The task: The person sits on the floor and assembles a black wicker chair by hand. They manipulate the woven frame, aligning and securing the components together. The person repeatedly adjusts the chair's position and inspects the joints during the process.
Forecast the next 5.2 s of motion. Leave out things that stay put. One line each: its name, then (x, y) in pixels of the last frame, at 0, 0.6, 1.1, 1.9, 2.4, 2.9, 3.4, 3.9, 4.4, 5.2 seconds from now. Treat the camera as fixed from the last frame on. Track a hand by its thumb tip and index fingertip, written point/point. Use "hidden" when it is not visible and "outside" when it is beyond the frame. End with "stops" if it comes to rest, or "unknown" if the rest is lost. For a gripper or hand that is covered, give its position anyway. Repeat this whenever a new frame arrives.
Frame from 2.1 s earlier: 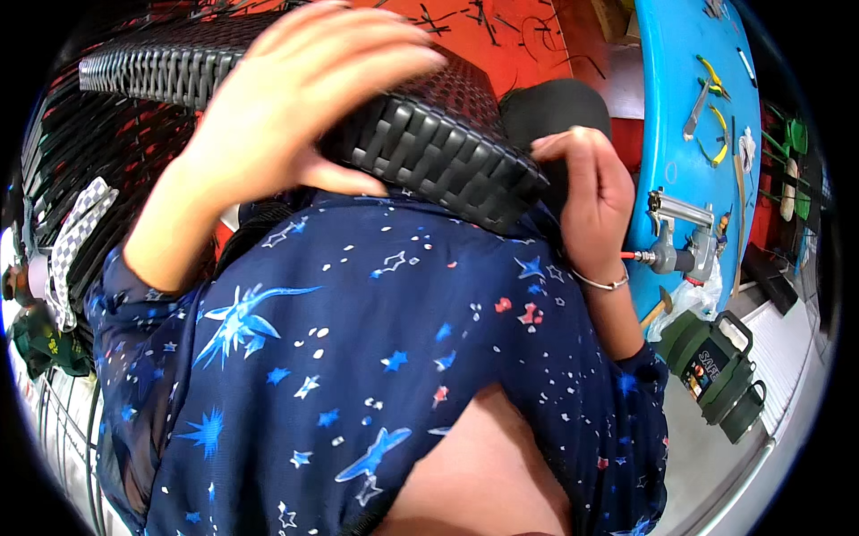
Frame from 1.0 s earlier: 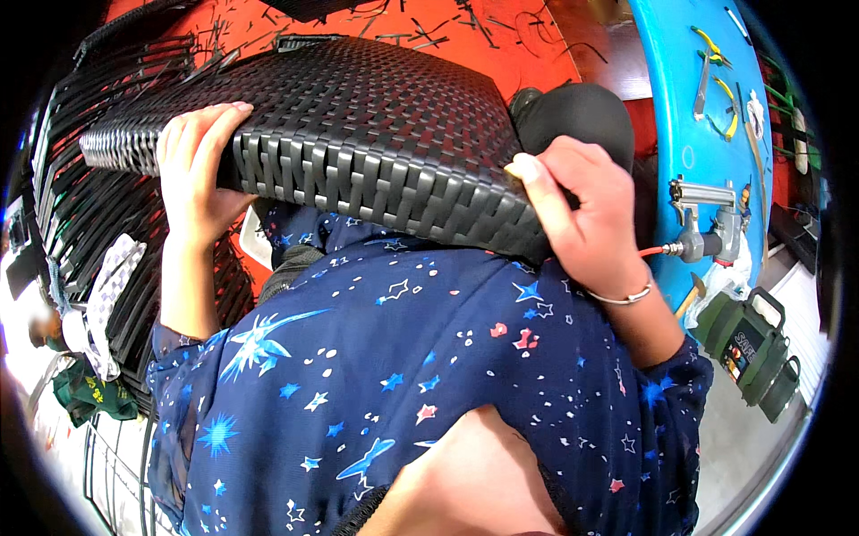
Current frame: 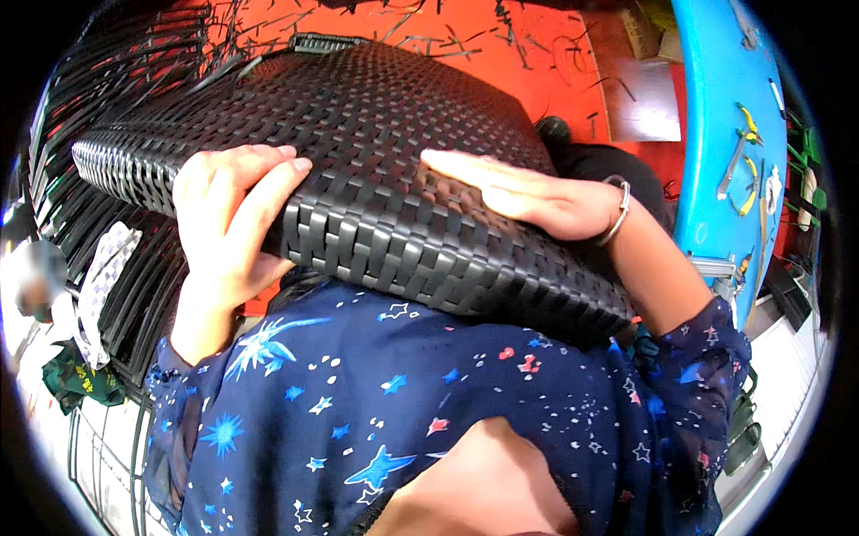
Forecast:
black wicker panel with finished edges: (376, 147) (389, 163) (403, 164) (414, 128) (431, 123) (433, 112) (505, 59) (499, 55) (455, 52) (376, 32)
left hand: (296, 225)/(302, 158) (314, 212)/(320, 144) (360, 229)/(358, 159) (397, 212)/(398, 129) (400, 199)/(415, 125) (451, 138)/(477, 89) (521, 85)/(561, 8) (487, 76)/outside (488, 30)/outside (422, 164)/(419, 130)
right hand: (489, 200)/(437, 161) (482, 42)/(469, 16) (401, 123)/(387, 102) (489, 253)/(543, 173) (504, 204)/(565, 200) (565, 142)/(588, 155) (589, 179)/(641, 73) (597, 126)/(644, 43) (548, 62)/outside (538, 44)/outside

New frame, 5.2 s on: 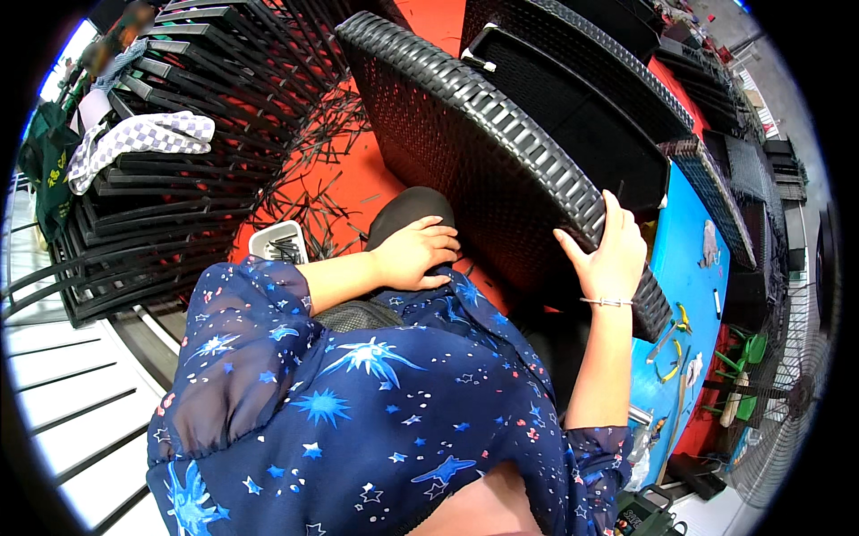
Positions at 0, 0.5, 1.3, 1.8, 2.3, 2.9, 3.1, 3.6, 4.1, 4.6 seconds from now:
black wicker panel with finished edges: (483, 181) (490, 184) (493, 192) (518, 207) (542, 212) (545, 212) (540, 209) (555, 218) (540, 205) (542, 204)
left hand: (446, 281)/(456, 258) (460, 152)/(464, 92) (501, 79)/(496, 53) (497, 91)/(493, 73) (502, 87)/(499, 68) (504, 85)/(500, 65) (540, 104)/(559, 63) (559, 210)/(591, 175) (605, 226)/(617, 210) (604, 228)/(614, 212)
right hand: (562, 234)/(609, 193) (554, 240)/(600, 199) (551, 241)/(598, 199) (609, 295)/(666, 257) (616, 290)/(686, 262) (613, 303)/(676, 280) (614, 296)/(676, 274) (623, 281)/(679, 267) (625, 282)/(679, 267) (617, 254)/(636, 249)

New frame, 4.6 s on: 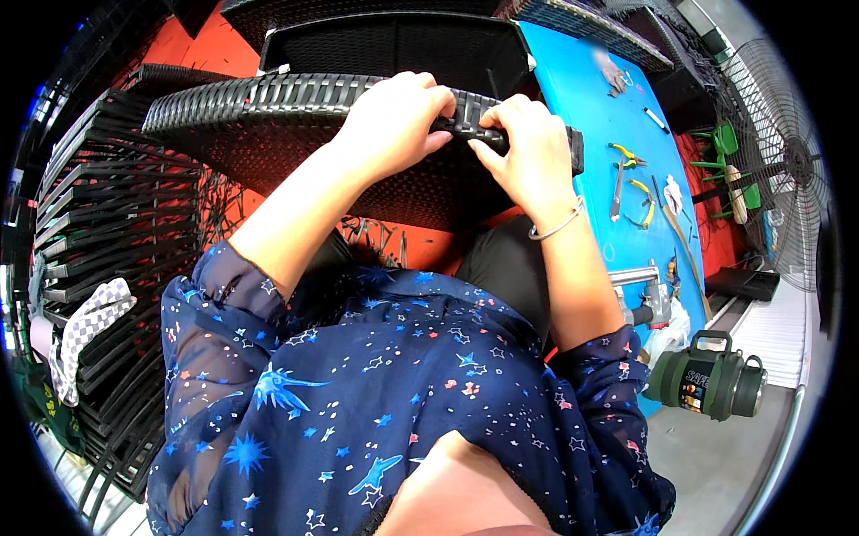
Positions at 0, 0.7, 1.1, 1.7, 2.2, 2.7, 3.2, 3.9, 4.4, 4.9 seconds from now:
black wicker panel with finished edges: (362, 161) (326, 137) (355, 139) (341, 169) (208, 217) (169, 303) (158, 371) (158, 391) (157, 378) (150, 373)
left hand: (441, 133)/(437, 112) (423, 170)/(437, 119) (340, 208)/(341, 161) (247, 148)/(234, 98) (104, 274)/(73, 243) (84, 358)/(53, 340) (104, 438)/(78, 445) (101, 432)/(90, 451) (95, 404)/(76, 415) (115, 412)/(87, 412)
right hand: (477, 145)/(490, 127) (486, 163)/(497, 106) (519, 146)/(551, 89) (545, 173)/(570, 128) (377, 68)/(366, 23) (229, 76)/(215, 49) unknown

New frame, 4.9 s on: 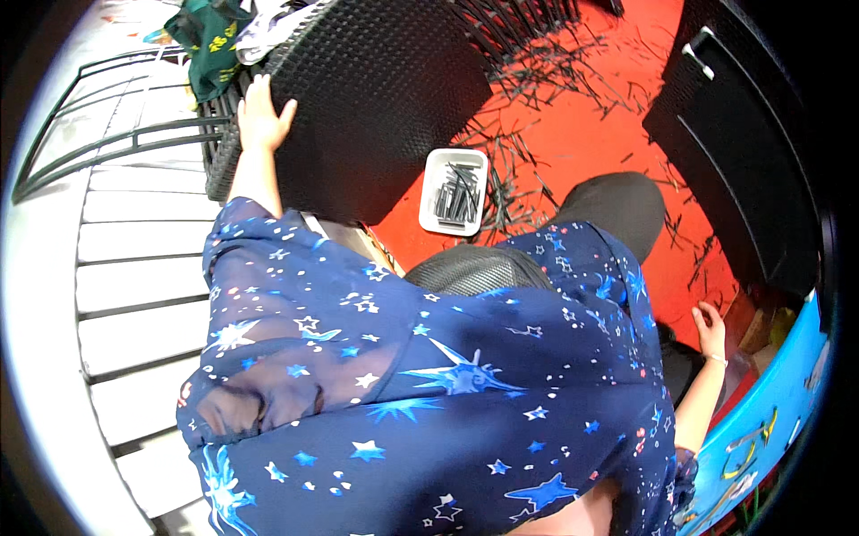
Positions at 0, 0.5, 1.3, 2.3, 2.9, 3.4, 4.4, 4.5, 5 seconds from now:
black wicker panel with finished edges: (362, 107) (362, 22) stops
left hand: (292, 97)/(264, 71) (469, 56)/(461, 3) (631, 242)/(644, 225) (601, 323)/(583, 303) (583, 3)/(588, 11) outside unknown
right hand: (694, 313)/(700, 306) (710, 350)/(719, 336) (685, 400)/(690, 381) (648, 426)/(647, 417) (778, 306)/(767, 316) (743, 275)/(731, 289) (670, 246)/(652, 260) (670, 221)/(656, 236) (661, 38)/(690, 36)

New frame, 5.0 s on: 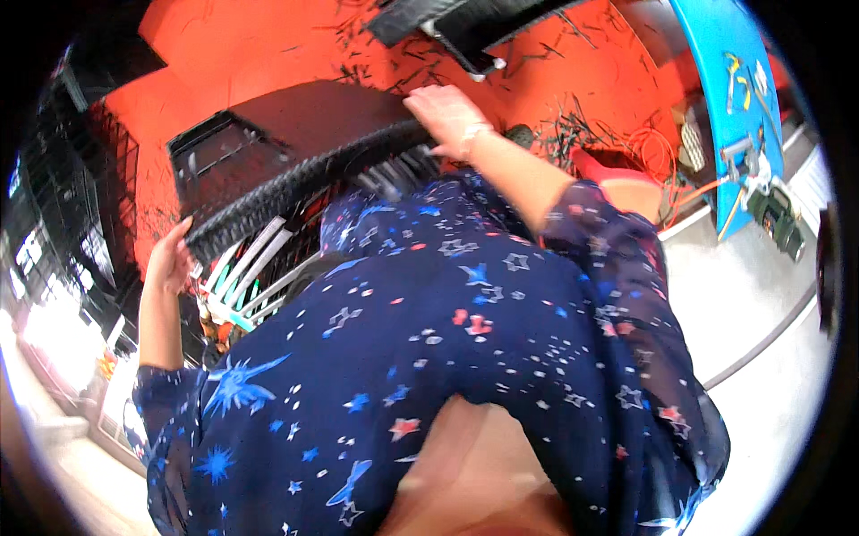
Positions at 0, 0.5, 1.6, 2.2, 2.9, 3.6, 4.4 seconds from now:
black wicker panel with loose strands: (302, 147) (340, 155) (556, 131) (527, 140) (503, 74) (491, 67) (528, 73)
left hand: (186, 222)/(184, 236) (183, 214)/(191, 221) (346, 140)/(350, 158) (308, 206)/(298, 217) (343, 176)/(330, 154) (272, 185)/(256, 170) (328, 130)/(306, 113)
right hand: (433, 144)/(418, 109) (415, 219)/(405, 172) (660, 176)/(663, 135) (595, 171)/(593, 119) (763, 119)/(767, 73) (695, 78)/(692, 54) (716, 148)/(723, 115)

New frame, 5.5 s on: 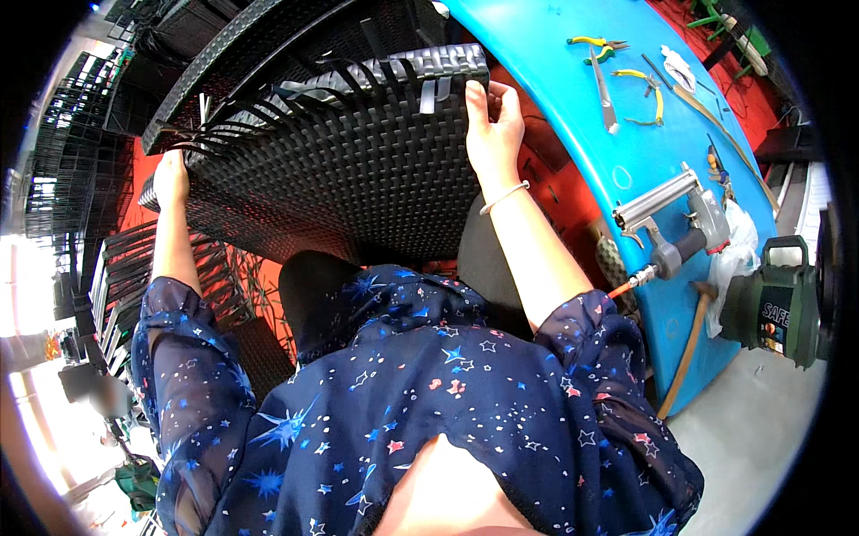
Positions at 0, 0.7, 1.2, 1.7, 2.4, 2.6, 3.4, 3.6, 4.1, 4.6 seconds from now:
black wicker panel with loose strands: (342, 167) (348, 169) (347, 162) (376, 198) (371, 164) (370, 156) (378, 168) (376, 177) (345, 164) (362, 165)
left hand: (176, 148)/(179, 152) (182, 155)/(189, 146) (168, 156)/(162, 147) (438, 155)/(455, 115) (466, 70)/(451, 62) (484, 67)/(475, 56) (509, 62)/(492, 58) (483, 136)/(486, 94) (449, 229)/(462, 207) (292, 141)/(271, 131)
right hand: (460, 85)/(476, 89) (486, 101)/(498, 106) (485, 113)/(494, 114) (483, 113)/(491, 96) (458, 109)/(490, 89) (469, 104)/(497, 89) (494, 107)/(528, 91) (492, 109)/(525, 92) (488, 123)/(529, 96) (492, 127)/(532, 99)

